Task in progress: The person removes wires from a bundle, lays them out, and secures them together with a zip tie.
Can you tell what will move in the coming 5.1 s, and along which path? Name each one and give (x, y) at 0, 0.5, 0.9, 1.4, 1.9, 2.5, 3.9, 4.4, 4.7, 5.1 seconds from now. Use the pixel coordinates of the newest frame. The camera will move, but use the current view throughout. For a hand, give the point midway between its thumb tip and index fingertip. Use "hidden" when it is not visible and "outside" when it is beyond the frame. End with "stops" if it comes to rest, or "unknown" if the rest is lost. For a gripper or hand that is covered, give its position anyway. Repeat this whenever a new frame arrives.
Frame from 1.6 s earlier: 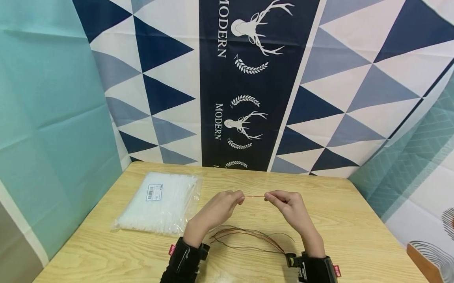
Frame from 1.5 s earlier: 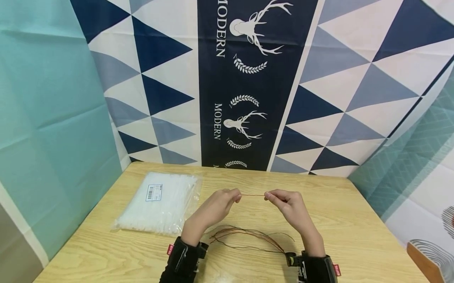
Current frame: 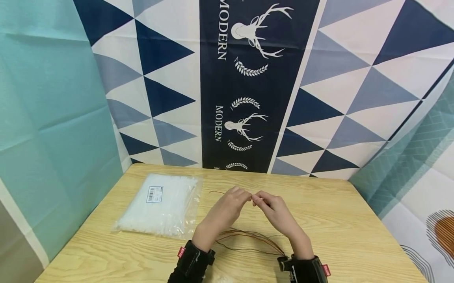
thin red wire: (221, 193) (245, 196) (244, 194) (242, 192) (242, 193) (245, 192) (248, 221) (246, 230) stops
left hand: (257, 201) (247, 197) (242, 195) (239, 193) (237, 193) (245, 196) (250, 223) (203, 204) (182, 211) (183, 216)
right hand: (261, 201) (267, 204) (274, 204) (280, 202) (283, 203) (282, 195) (264, 226) (264, 232) (263, 232) (262, 219)

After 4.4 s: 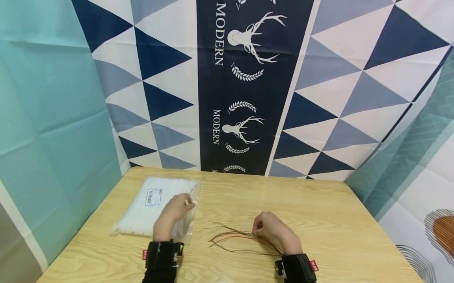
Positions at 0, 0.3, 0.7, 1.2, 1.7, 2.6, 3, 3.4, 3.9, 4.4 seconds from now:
left hand: (201, 207) (180, 213) (182, 219) (176, 220) (173, 220) (170, 220) (171, 211) (199, 197) (235, 194) (238, 191)
right hand: (261, 234) (261, 233) (259, 220) (258, 220) (258, 220) (259, 222) (259, 222) (253, 221) (236, 202) (232, 205)

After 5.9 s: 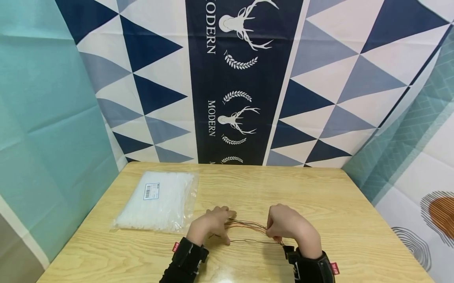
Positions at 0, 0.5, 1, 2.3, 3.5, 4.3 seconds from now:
bundle of colored wires: (248, 225) (246, 225) (246, 224) (241, 224) (241, 209) (248, 206)
left hand: (241, 229) (236, 229) (236, 226) (236, 226) (249, 199) (254, 189)
right hand: (277, 236) (272, 240) (273, 236) (257, 227) (249, 212) (260, 180)

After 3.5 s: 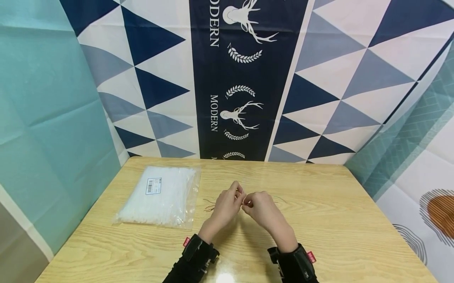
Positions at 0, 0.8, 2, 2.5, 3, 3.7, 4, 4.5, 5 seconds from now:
bundle of colored wires: (243, 204) (251, 201) (249, 202) (249, 203) (250, 203) (255, 206) (252, 203) (255, 204) (258, 209)
white zip tie: hidden (256, 188) (253, 193) (251, 195) (252, 196) (255, 189) (251, 196) (254, 190) (261, 184)
left hand: (251, 194) (256, 185) (255, 184) (257, 183) (258, 188) (262, 195) (259, 191) (262, 192) (267, 201)
right hand: (251, 207) (263, 175) (259, 179) (256, 183) (256, 182) (266, 173) (255, 184) (259, 183) (265, 178)

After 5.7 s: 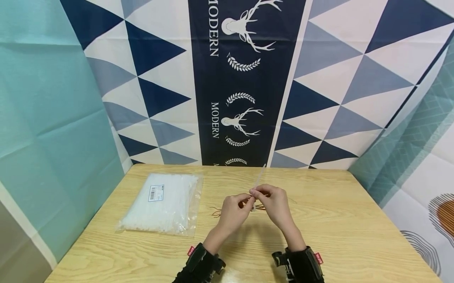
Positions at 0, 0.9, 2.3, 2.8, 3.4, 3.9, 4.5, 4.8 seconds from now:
bundle of colored wires: (256, 208) (267, 212) (255, 205) (245, 197) (241, 196) (241, 191) (243, 190) (251, 190)
white zip tie: (258, 184) (269, 178) (252, 169) (254, 231) (247, 224) (251, 218) (259, 217) (264, 217)
left hand: (263, 199) (273, 211) (265, 202) (250, 200) (247, 199) (236, 197) (230, 196) (220, 189)
right hand: (258, 192) (271, 184) (257, 186) (255, 189) (249, 197) (257, 192) (263, 191) (267, 192)

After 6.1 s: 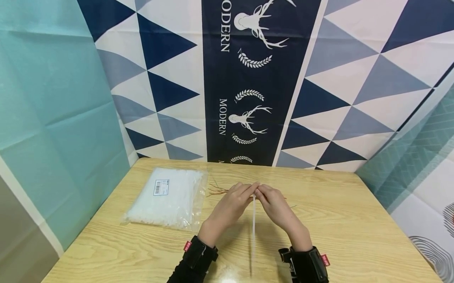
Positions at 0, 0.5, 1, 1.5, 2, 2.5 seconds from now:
bundle of colored wires: (251, 194) (250, 192) (247, 188) (247, 188) (246, 186) (249, 190)
left hand: (263, 191) (255, 194) (250, 191) (251, 190) (250, 187) (258, 192)
right hand: (260, 194) (262, 196) (269, 196) (279, 194) (269, 183) (262, 193)

